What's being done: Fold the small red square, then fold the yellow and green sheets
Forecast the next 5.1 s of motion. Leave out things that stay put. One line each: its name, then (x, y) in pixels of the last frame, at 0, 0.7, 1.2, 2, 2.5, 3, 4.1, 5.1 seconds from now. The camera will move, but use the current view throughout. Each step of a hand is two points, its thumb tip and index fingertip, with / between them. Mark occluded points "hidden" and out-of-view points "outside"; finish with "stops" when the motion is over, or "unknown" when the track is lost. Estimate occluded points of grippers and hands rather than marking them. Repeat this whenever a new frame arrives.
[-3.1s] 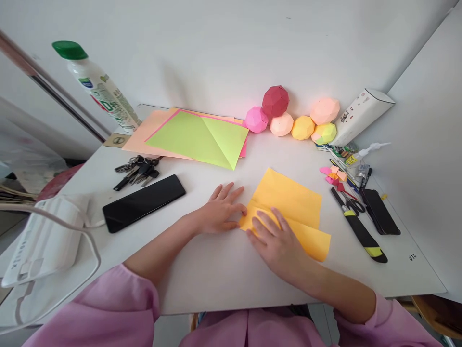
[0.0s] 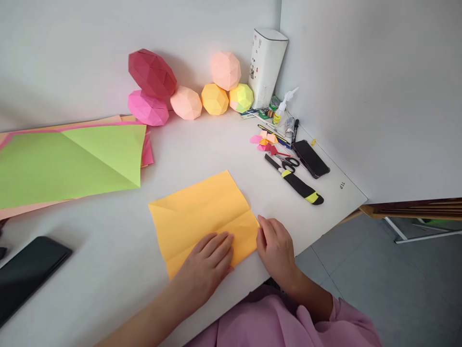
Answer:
yellow paper sheet: (204, 222) (204, 222) (204, 223) (205, 222) (205, 223) (203, 220) (207, 210) (208, 210)
left hand: (229, 260)/(235, 253) (230, 261)/(241, 246) (231, 261)/(243, 246) (231, 261)/(242, 245) (231, 261)/(243, 245) (233, 261)/(243, 243) (208, 246)/(219, 229) (186, 264)/(196, 235)
right hand: (264, 228)/(255, 217) (263, 237)/(267, 236) (265, 234)/(267, 235) (274, 234)/(273, 218) (262, 233)/(271, 212) (261, 237)/(256, 221) (252, 240)/(240, 239) (271, 228)/(264, 221)

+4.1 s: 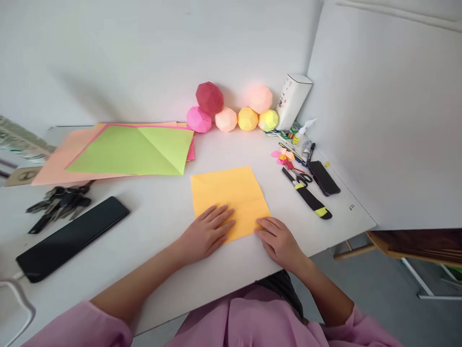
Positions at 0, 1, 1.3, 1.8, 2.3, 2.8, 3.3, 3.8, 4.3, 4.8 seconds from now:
left hand: (225, 233)/(236, 221) (206, 244)/(217, 222) (196, 233)/(207, 225) (197, 238)/(206, 224) (197, 238)/(207, 224) (196, 238)/(207, 225) (196, 240)/(208, 218) (185, 230)/(201, 211) (186, 211)/(196, 211) (185, 208)/(194, 209)
right hand: (264, 234)/(253, 232) (281, 228)/(275, 222) (224, 250)/(217, 242) (209, 248)/(204, 242) (245, 238)/(235, 235) (286, 228)/(281, 227) (236, 193)/(238, 195) (238, 194)/(239, 197) (240, 190)/(240, 198) (238, 196)/(238, 199)

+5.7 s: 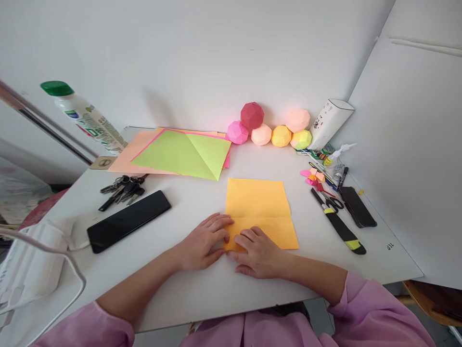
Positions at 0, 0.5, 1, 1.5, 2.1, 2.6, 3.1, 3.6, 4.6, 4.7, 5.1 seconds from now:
yellow paper sheet: (259, 214) (258, 215) (258, 216) (259, 216) (259, 216) (259, 213) (256, 211) (254, 209) (256, 208) (256, 207) (261, 223)
left hand: (222, 249)/(226, 245) (221, 248)/(226, 246) (221, 249)/(226, 246) (222, 249)/(226, 246) (223, 246)/(237, 229) (227, 242)/(227, 211) (225, 228)/(217, 205) (224, 225)/(217, 205) (250, 287)/(253, 249) (250, 286)/(253, 247) (247, 284)/(253, 249)
right hand: (234, 269)/(229, 254) (255, 259)/(251, 253) (300, 251)/(295, 252) (271, 240)/(267, 220) (269, 240)/(268, 226) (274, 226)/(282, 224) (278, 217)/(279, 214) (279, 213)/(271, 212) (262, 221)/(258, 211) (253, 219)/(250, 211) (252, 221)/(261, 225)

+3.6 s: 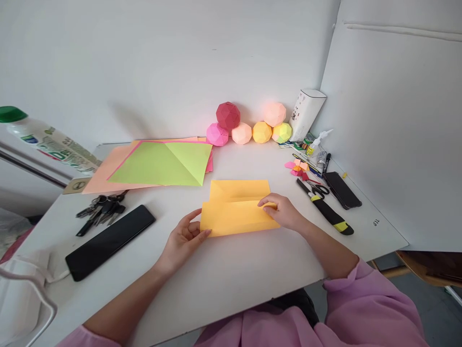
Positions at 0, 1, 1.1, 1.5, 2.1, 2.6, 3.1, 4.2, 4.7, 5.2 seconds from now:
yellow paper sheet: (240, 207) (242, 206) (242, 205) (249, 220) stops
left hand: (210, 228)/(203, 209) (244, 284)/(244, 246) (245, 283)/(244, 245) (241, 282)/(243, 247) (240, 280)/(242, 245) (240, 277)/(242, 240) (242, 278)/(243, 238) (240, 273)/(238, 234) stops
right hand: (266, 207)/(259, 207) (250, 218)/(246, 208) (241, 217)/(238, 209) (240, 220)/(250, 222) (242, 216)/(238, 219) (239, 217)/(240, 219) (242, 216)/(239, 222) (246, 218)/(230, 215) (245, 217)/(230, 211) (244, 217)/(229, 211)

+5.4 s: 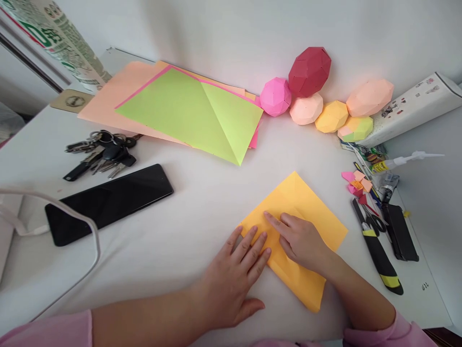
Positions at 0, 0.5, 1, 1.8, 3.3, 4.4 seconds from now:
left hand: (266, 306)/(271, 251) (268, 304)/(271, 252) (266, 304)/(270, 250) (267, 304)/(270, 250) (263, 291)/(247, 241) (236, 258)/(241, 241)

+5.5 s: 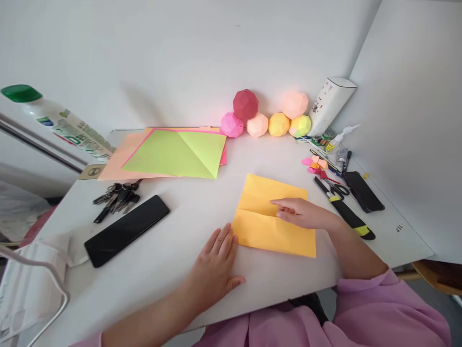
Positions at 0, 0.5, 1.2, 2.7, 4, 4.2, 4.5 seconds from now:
yellow paper sheet: (275, 215) (267, 223) stops
left hand: (247, 277)/(237, 240) (260, 258)/(243, 266) (271, 250)/(277, 244) (272, 258)/(284, 236) stops
right hand: (278, 213)/(268, 204) (309, 249)/(308, 233) (308, 253)/(307, 240) (314, 257)/(315, 237) (302, 250)/(300, 231) stops

